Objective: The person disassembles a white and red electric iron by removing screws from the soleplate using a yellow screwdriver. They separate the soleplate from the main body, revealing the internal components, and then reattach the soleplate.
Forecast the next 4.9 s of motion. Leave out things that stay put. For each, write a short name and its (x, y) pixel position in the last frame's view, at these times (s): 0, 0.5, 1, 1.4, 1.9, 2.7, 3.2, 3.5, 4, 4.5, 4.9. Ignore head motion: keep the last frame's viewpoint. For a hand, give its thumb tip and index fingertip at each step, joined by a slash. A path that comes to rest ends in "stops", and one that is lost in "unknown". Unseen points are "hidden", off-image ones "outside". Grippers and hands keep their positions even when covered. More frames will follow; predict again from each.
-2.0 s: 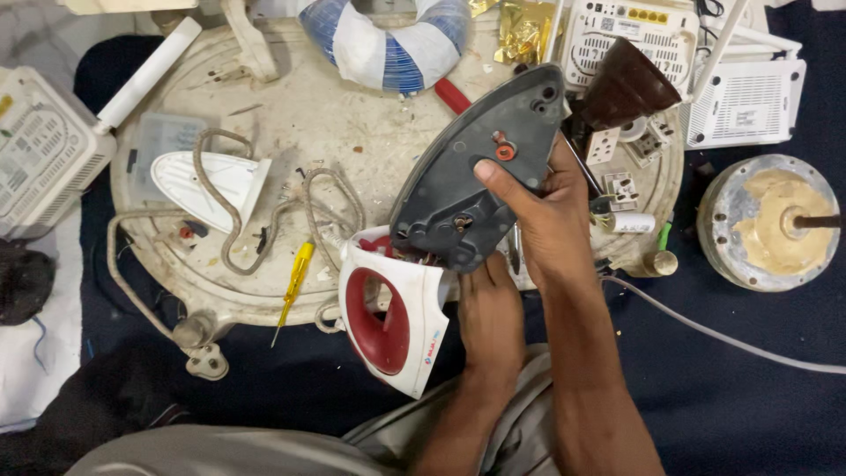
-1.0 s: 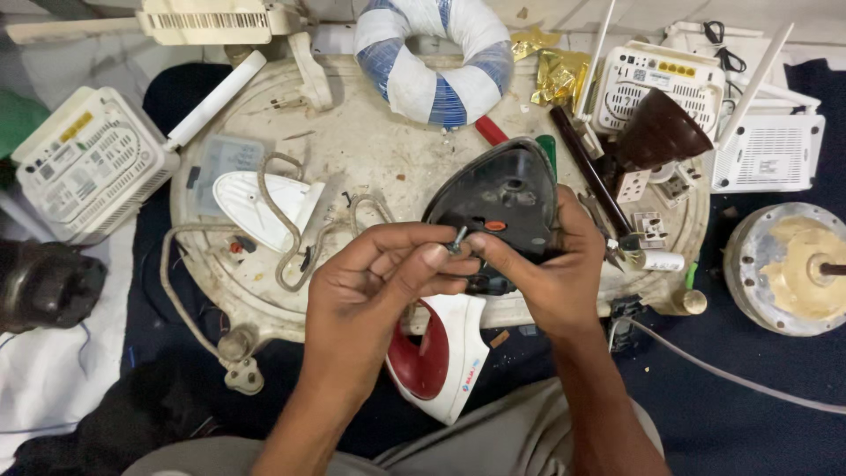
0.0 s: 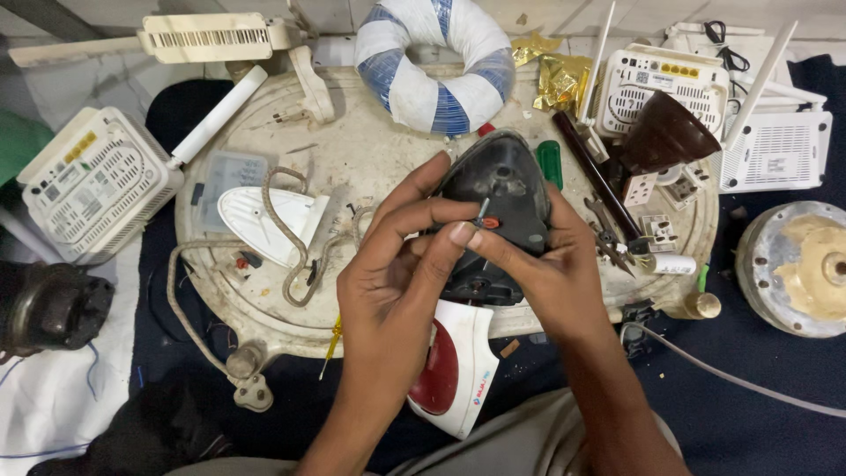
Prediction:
dark grey iron soleplate assembly: (493, 217) (493, 217) (503, 218) (500, 219) (505, 215) (502, 219) (509, 212) (511, 211) (511, 222) (489, 223) (485, 223)
white and red iron body: (449, 368) (454, 372) (468, 381) (471, 381) (479, 382) (460, 374) (452, 372) (448, 371) stops
small metal screw: (481, 212) (490, 181) hidden hidden hidden hidden hidden hidden hidden hidden (487, 175)
left hand: (458, 235)/(467, 212) (465, 205)/(472, 185) (487, 190)/(483, 181) (479, 185)/(466, 182) (496, 197)/(478, 181) (490, 200)/(476, 179) (497, 185)/(471, 179) (503, 195)/(476, 173) (465, 213)/(495, 163) (485, 197)/(496, 162) (450, 212)/(443, 170)
right hand: (474, 236)/(489, 189) (471, 233)/(482, 181) (471, 235)/(485, 173) (468, 237)/(484, 181) (471, 236)/(490, 175) (466, 238)/(485, 180) (476, 240)/(498, 174) (476, 238)/(494, 180) (474, 236)/(505, 165) (465, 236)/(487, 171) (463, 234)/(482, 175)

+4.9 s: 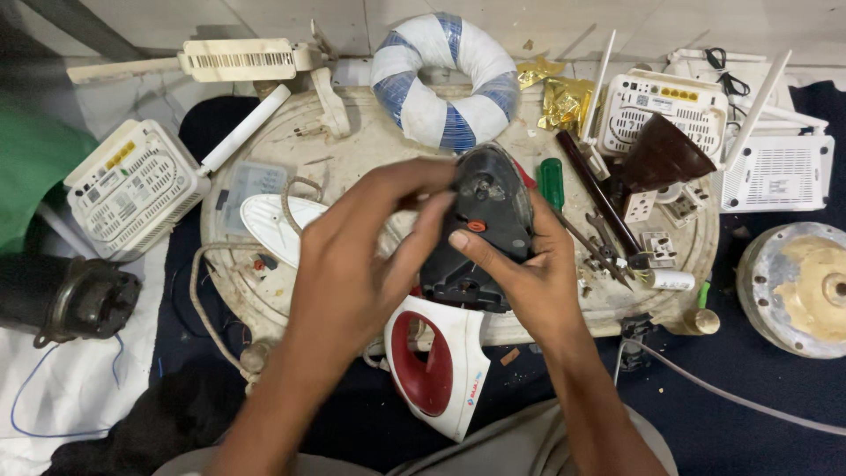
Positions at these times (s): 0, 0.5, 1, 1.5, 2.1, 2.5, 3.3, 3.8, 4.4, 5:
dark grey iron soleplate assembly: (480, 230) (483, 230) (482, 233) (486, 219) (493, 227) (491, 228) (495, 221) (487, 227) (488, 221) (490, 220)
white and red iron body: (435, 364) (427, 366) (427, 368) (467, 384) (476, 378) (476, 382) hidden hidden (392, 330) (390, 321)
yellow screwdriver: hidden (359, 290) (331, 281) (458, 284) (465, 282) (469, 282) (481, 242) (487, 250) (471, 289) (468, 283)
small metal screw: (482, 186) (519, 177) (511, 179) (507, 182) (505, 182) (505, 184) hidden hidden hidden hidden
left hand: (441, 215)/(434, 177) (362, 307)/(338, 294) (343, 291)/(327, 273) (469, 300)/(426, 287) (475, 312)/(436, 311) (480, 305)/(439, 306) (470, 302)/(455, 228) (476, 308)/(467, 265) (483, 326)/(480, 258) (487, 299)/(477, 242)
right hand: (458, 240)/(478, 187) (476, 228)/(495, 192) (471, 229)/(490, 193) (476, 237)/(496, 196) (475, 239)/(495, 193) (474, 239)/(496, 191) (477, 237)/(504, 217) (477, 231)/(506, 207) (500, 222)/(519, 202) (499, 220)/(521, 201)

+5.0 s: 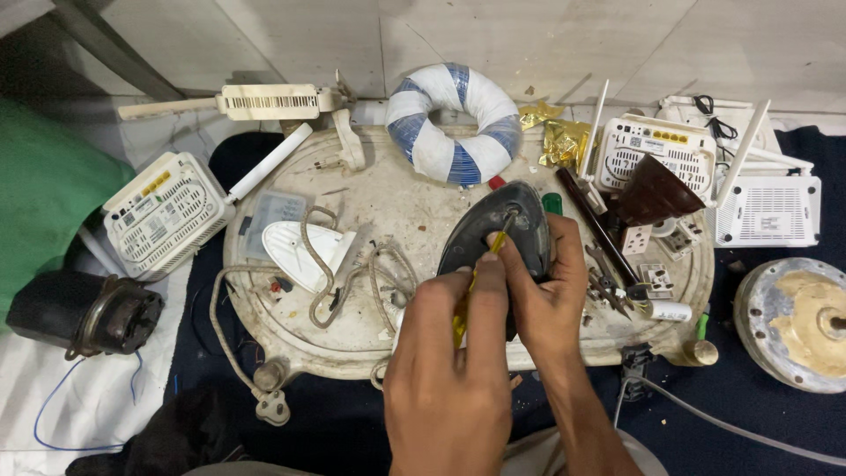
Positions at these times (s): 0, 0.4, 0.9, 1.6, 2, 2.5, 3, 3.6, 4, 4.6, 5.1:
white and red iron body: (399, 333) hidden hidden (401, 323) (418, 346) (439, 376) (462, 407) (448, 416) (463, 431) (405, 364) (392, 355)
yellow screwdriver: (472, 288) (494, 255) (497, 253) (494, 243) (487, 249) (481, 256) (473, 260) (497, 248) (486, 270) (518, 245) (509, 236)
left hand: (489, 304)/(479, 253) (491, 296)/(478, 253) (502, 288)/(480, 258) (491, 298)/(474, 263) (495, 275)/(476, 288) (495, 257)/(482, 251) (491, 259)/(488, 233) (505, 261)/(510, 266) (501, 269)/(493, 250) (516, 263)/(514, 268) (498, 301)/(481, 256)
right hand: (501, 241)/(520, 224) (500, 240)/(518, 222) (503, 246)/(519, 220) (497, 243)/(516, 224) (498, 242)/(518, 220) (498, 238)/(517, 218) (501, 241)/(520, 220) (502, 242)/(521, 228) (503, 254)/(542, 206) (506, 247)/(536, 206) (500, 253)/(526, 215)

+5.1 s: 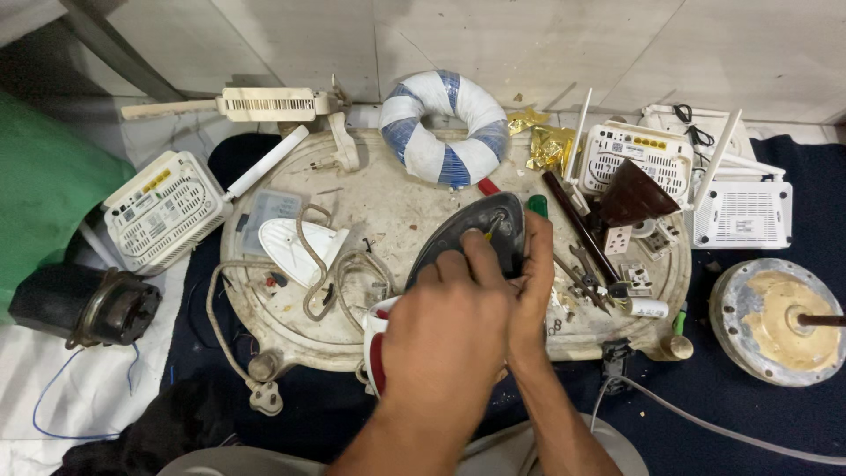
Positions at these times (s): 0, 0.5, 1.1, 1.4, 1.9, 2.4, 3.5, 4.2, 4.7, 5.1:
dark grey iron soleplate assembly: (473, 234) (485, 230) (463, 238) (467, 236) (480, 233) (457, 242) (466, 231) (481, 228) (458, 223) (463, 222)
white and red iron body: (378, 346) (429, 404) (371, 358) (369, 357) (413, 415) (377, 360) (360, 344) (410, 410) (358, 347) (359, 349)
yellow screwdriver: (489, 234) (471, 291) (479, 270) (483, 260) (490, 243) hidden hidden (488, 226) hidden hidden
left hand: (478, 295)/(463, 253) (492, 262)/(510, 252) (482, 297)/(469, 233) (495, 279)/(476, 244) (492, 255)/(488, 259) (481, 283)/(462, 242) (479, 280)/(469, 252) (479, 249)/(482, 260) (485, 270)/(476, 249) (485, 282)/(471, 256)
right hand: (483, 251)/(507, 215) (490, 253)/(510, 215) (483, 253)/(506, 222) (497, 248)/(512, 217) (484, 249)/(508, 222) (462, 270)/(481, 243) (477, 250)/(501, 227) (478, 244)/(498, 220) stops

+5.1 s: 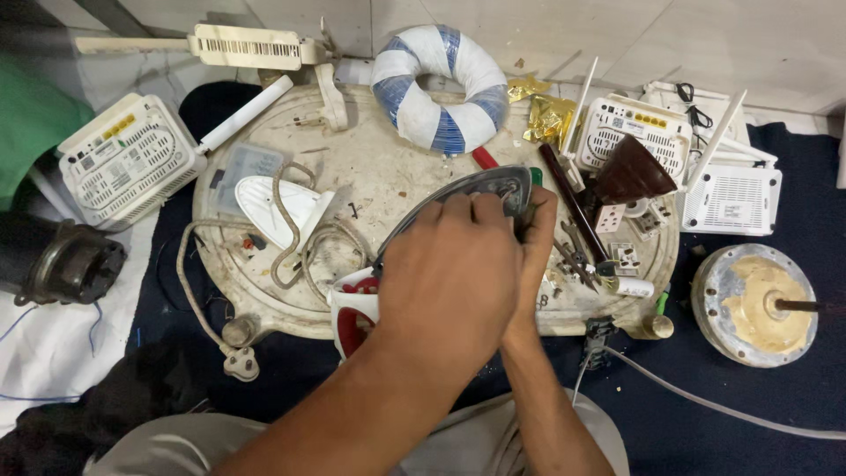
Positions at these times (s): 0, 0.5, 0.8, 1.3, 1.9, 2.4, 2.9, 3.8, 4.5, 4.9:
dark grey iron soleplate assembly: (469, 189) (489, 192) (453, 197) (495, 204) (469, 190) (468, 186) (499, 187) (504, 191) (496, 203) (463, 182)
white and red iron body: (353, 317) (347, 314) (351, 314) (403, 374) (353, 314) (352, 314) (351, 307) (351, 307) (402, 372) (414, 392)
yellow screwdriver: hidden hidden hidden (492, 207) (501, 201) hidden hidden hidden (470, 205) (480, 203)
left hand: (491, 253)/(478, 225) (489, 232)/(484, 220) (482, 254)/(483, 221) (480, 225)/(480, 211) (495, 240)/(480, 218) (483, 257)/(491, 210) (482, 245)/(478, 211) (476, 240)/(475, 209) (482, 204)/(478, 202) (475, 240)/(483, 203)

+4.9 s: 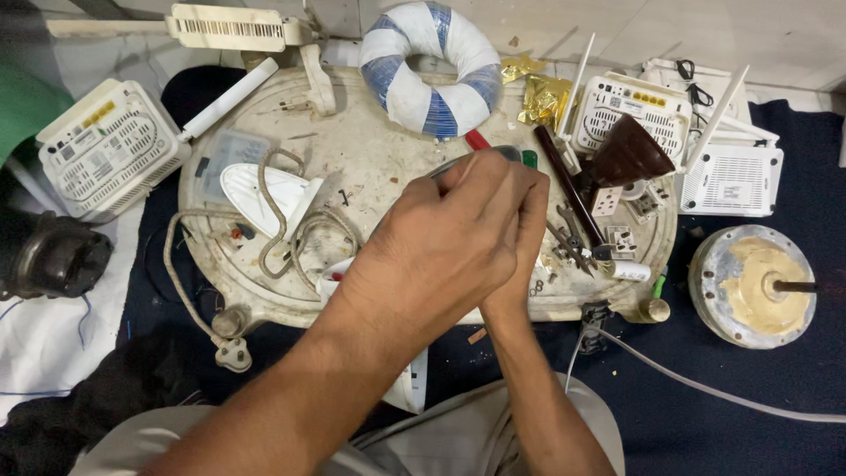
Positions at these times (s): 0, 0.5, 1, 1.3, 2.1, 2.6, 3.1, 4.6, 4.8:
dark grey iron soleplate assembly: (456, 167) (483, 177) (458, 176) (493, 173) (495, 176) (454, 171) (499, 180) (481, 178) (483, 188)
white and red iron body: (407, 383) (410, 384) (341, 306) (400, 366) (398, 363) (338, 294) (402, 371) (352, 303) (349, 305)
left hand: (468, 227)/(476, 188) (459, 226)/(453, 222) (471, 236)/(465, 184) (484, 185)/(481, 198) (488, 187)/(481, 175) (473, 227)/(470, 205) (482, 204)/(465, 187) (489, 197)/(472, 168) (484, 191)/(464, 170)
right hand: (485, 192)/(503, 176) (478, 195)/(505, 171) (481, 196)/(501, 178) (486, 202)/(503, 167) (480, 193)/(497, 175) (473, 196)/(497, 177) (484, 189)/(523, 156) (483, 203)/(510, 162) (466, 207)/(509, 155)

